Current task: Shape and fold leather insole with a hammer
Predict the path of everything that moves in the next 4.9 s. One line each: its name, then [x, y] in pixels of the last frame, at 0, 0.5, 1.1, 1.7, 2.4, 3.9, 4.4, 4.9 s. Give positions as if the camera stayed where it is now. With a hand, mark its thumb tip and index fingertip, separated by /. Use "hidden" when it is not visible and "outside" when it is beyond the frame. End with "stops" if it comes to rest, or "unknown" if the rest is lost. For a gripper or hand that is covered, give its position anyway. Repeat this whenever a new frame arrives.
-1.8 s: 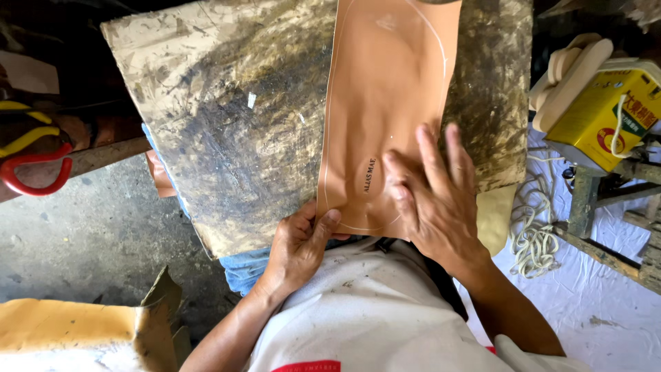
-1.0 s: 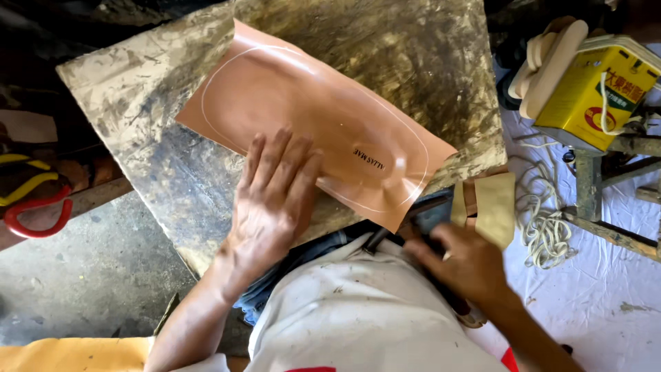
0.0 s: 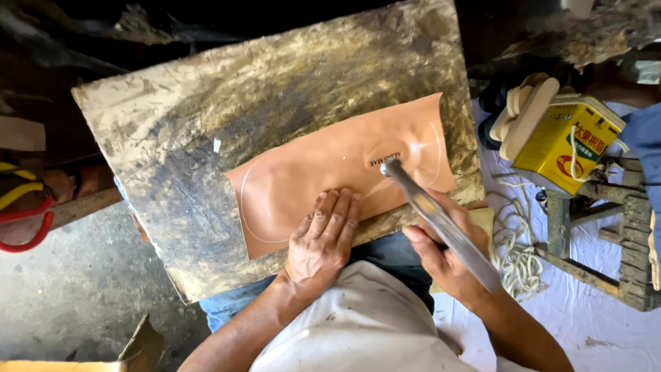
tan leather insole piece: [341, 174] [335, 169] [378, 167] [386, 165] [386, 166] [377, 166] [370, 141] [374, 148]
steel hammer with wooden handle: [442, 227] [410, 194] [471, 223] [446, 208] [456, 209] [530, 260] [482, 222] [496, 272]
left hand: [352, 220]/[359, 199] [346, 214]/[355, 194] [404, 206]/[405, 192] [407, 202]/[412, 185] [410, 204]/[410, 187] [409, 201]/[414, 189] [414, 208]/[411, 192] [408, 213]/[410, 203]
right hand: [413, 226]/[429, 194] [389, 199]/[410, 187] [445, 227]/[454, 225] [432, 216]/[439, 212] [425, 213]/[447, 197] [467, 236]/[474, 243] [448, 227]/[458, 229] [448, 255]/[458, 256]

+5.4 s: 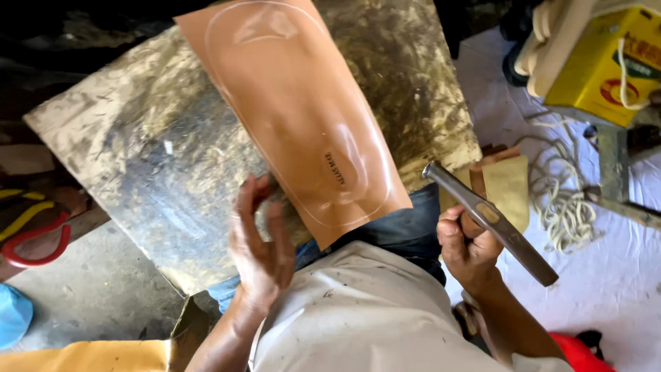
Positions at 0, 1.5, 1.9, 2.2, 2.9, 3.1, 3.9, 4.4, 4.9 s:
tan leather insole piece: [297, 114] [432, 122] [466, 129] [477, 129] [477, 115] [478, 110] [476, 113] [455, 93] [443, 65]
steel hammer with wooden handle: [483, 219] [480, 207] [503, 231] [483, 217] [452, 195] [496, 237] [510, 258] [498, 153] [460, 193]
left hand: [271, 207]/[254, 178] [363, 186]/[332, 132] [400, 184]/[374, 135] [401, 181]/[377, 134] [405, 176]/[373, 138] [410, 178]/[374, 137] [409, 176]/[379, 134] [404, 181]/[375, 147] [408, 174]/[385, 125]
right hand: [444, 216]/[448, 227] [449, 221]/[453, 225] [466, 225]/[466, 224] [454, 209]/[456, 220] [435, 196]/[437, 191] [460, 226]/[454, 216] [484, 242]/[460, 228] [469, 161]/[475, 152] [438, 203]/[441, 191]

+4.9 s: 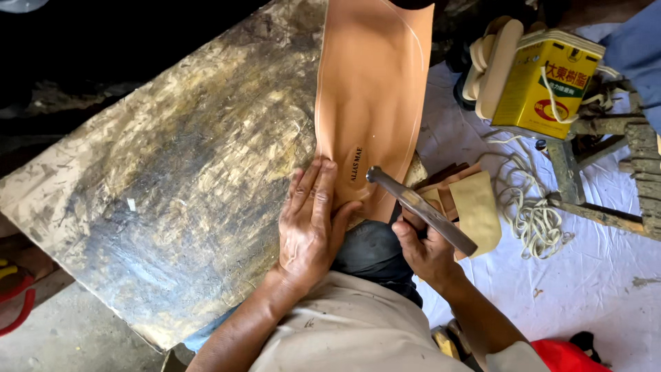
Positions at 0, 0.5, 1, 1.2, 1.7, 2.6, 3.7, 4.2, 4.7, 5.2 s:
tan leather insole piece: [372, 101] [396, 107] [399, 105] [396, 101] [393, 101] [392, 131] [341, 172] [286, 188] [274, 187] [287, 191]
steel hammer with wooden handle: [418, 211] [422, 212] [402, 204] [426, 217] [431, 246] [409, 232] [423, 252] [329, 220] [348, 219] [350, 284]
left hand: [359, 200]/[328, 159] [369, 194]/[336, 144] [367, 190]/[334, 142] [370, 187]/[331, 147] [368, 184]/[332, 148] [354, 215]/[319, 172] [293, 242]/[261, 201] [260, 268]/[231, 246] [249, 261]/[223, 242] [224, 244]/[169, 216]
right hand: [399, 223]/[401, 211] [398, 220]/[407, 213] [386, 224]/[395, 212] [396, 221]/[402, 211] [400, 235]/[403, 229] [390, 240]/[395, 243] [396, 256]/[401, 258] [318, 236]/[333, 226] [330, 236]/[339, 237] [354, 187]/[372, 162]

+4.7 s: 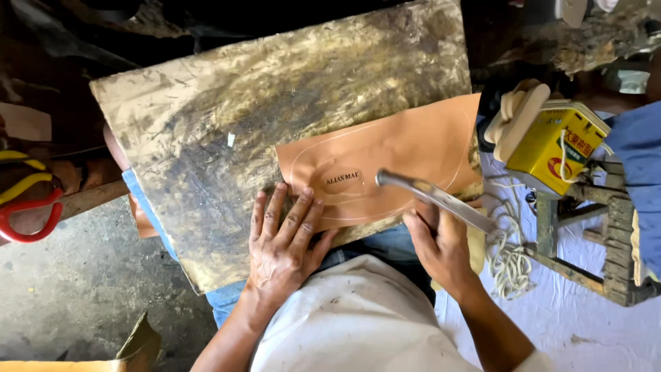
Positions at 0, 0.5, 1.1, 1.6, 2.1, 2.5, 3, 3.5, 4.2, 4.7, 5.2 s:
tan leather insole piece: [382, 160] [396, 166] [401, 175] [402, 161] [391, 172] [339, 132] [334, 134] [331, 138] [331, 152] [322, 158] [326, 153]
steel hammer with wooden handle: [431, 205] [418, 265] [418, 265] [418, 265] [418, 265] [418, 265] [418, 265] [418, 265] [418, 265] [465, 261] [479, 227]
left hand: [337, 228]/[324, 203] [329, 204]/[286, 168] [336, 168]/[321, 108] [329, 155]/[323, 119] [318, 140]/[305, 128] [319, 217]/[303, 207] [336, 210]/[322, 206] [329, 206]/[327, 204] [354, 190]/[349, 185] [347, 180]/[323, 165] [349, 173]/[328, 157]
right hand: [412, 217]/[416, 220] [451, 175]/[472, 155] [340, 141]/[334, 128] [344, 167]/[338, 136] [341, 133]/[345, 133] [389, 213]/[386, 195] [377, 215]/[384, 195] [376, 218]/[381, 205] [436, 201]/[450, 175] [445, 290]/[461, 284] [448, 231]/[459, 218]

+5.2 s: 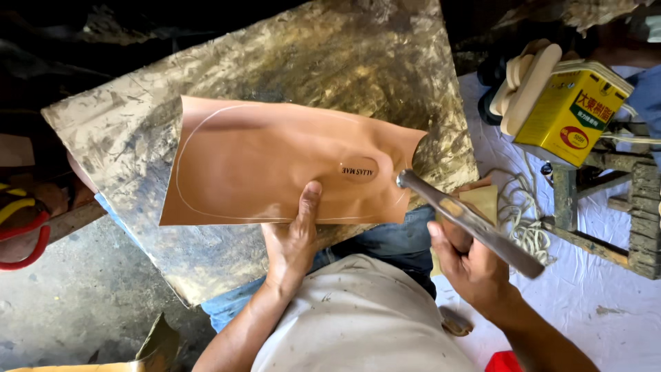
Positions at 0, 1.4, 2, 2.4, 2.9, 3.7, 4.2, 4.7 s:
tan leather insole piece: [289, 162] [296, 190] [299, 178] [299, 168] [302, 179] [341, 224] [349, 219] [324, 171]
steel hammer with wooden handle: [463, 225] [409, 292] stops
left hand: [313, 182]/[295, 164] [382, 255]/[352, 210] [377, 270]/[352, 206] [371, 260]/[346, 207] [340, 277]/[309, 236] [265, 199]/[262, 169] [294, 194]/[283, 163] [298, 161]/[288, 153]
right hand: [432, 230]/[444, 215] [329, 206]/[325, 202] [363, 222]/[353, 188] [359, 208]/[344, 176] [364, 180]/[355, 153] [328, 237]/[301, 209] [398, 200]/[400, 163] [407, 229]/[411, 224]

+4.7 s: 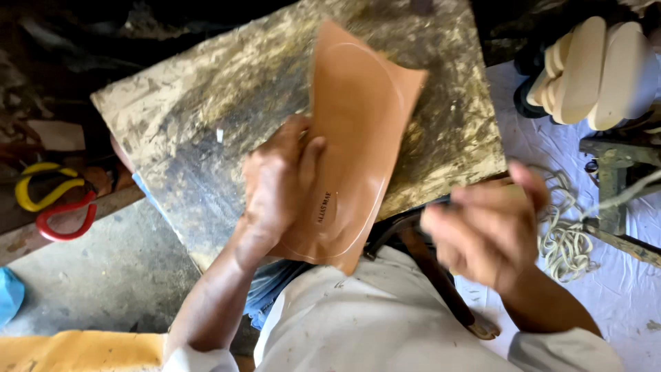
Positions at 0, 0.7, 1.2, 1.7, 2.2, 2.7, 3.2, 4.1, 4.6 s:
tan leather insole piece: [349, 150] [342, 165] [342, 162] [340, 167] [325, 152] [330, 160] [328, 156] [335, 159] [329, 163]
left hand: [323, 139]/[314, 131] [297, 158]/[299, 152] [295, 159]/[299, 158] [296, 162]/[298, 154] [281, 161]/[287, 154] [307, 169]/[299, 154] [307, 169]/[299, 155] [296, 163]/[301, 181] [284, 166]/[296, 168]
right hand: [430, 209]/[434, 204] [338, 195]/[319, 160] [355, 209]/[360, 171] [348, 171]/[338, 133] [387, 182]/[407, 141] [368, 225]/[363, 188] [360, 173]/[351, 140] [373, 197]/[362, 164] [392, 208]/[405, 163]

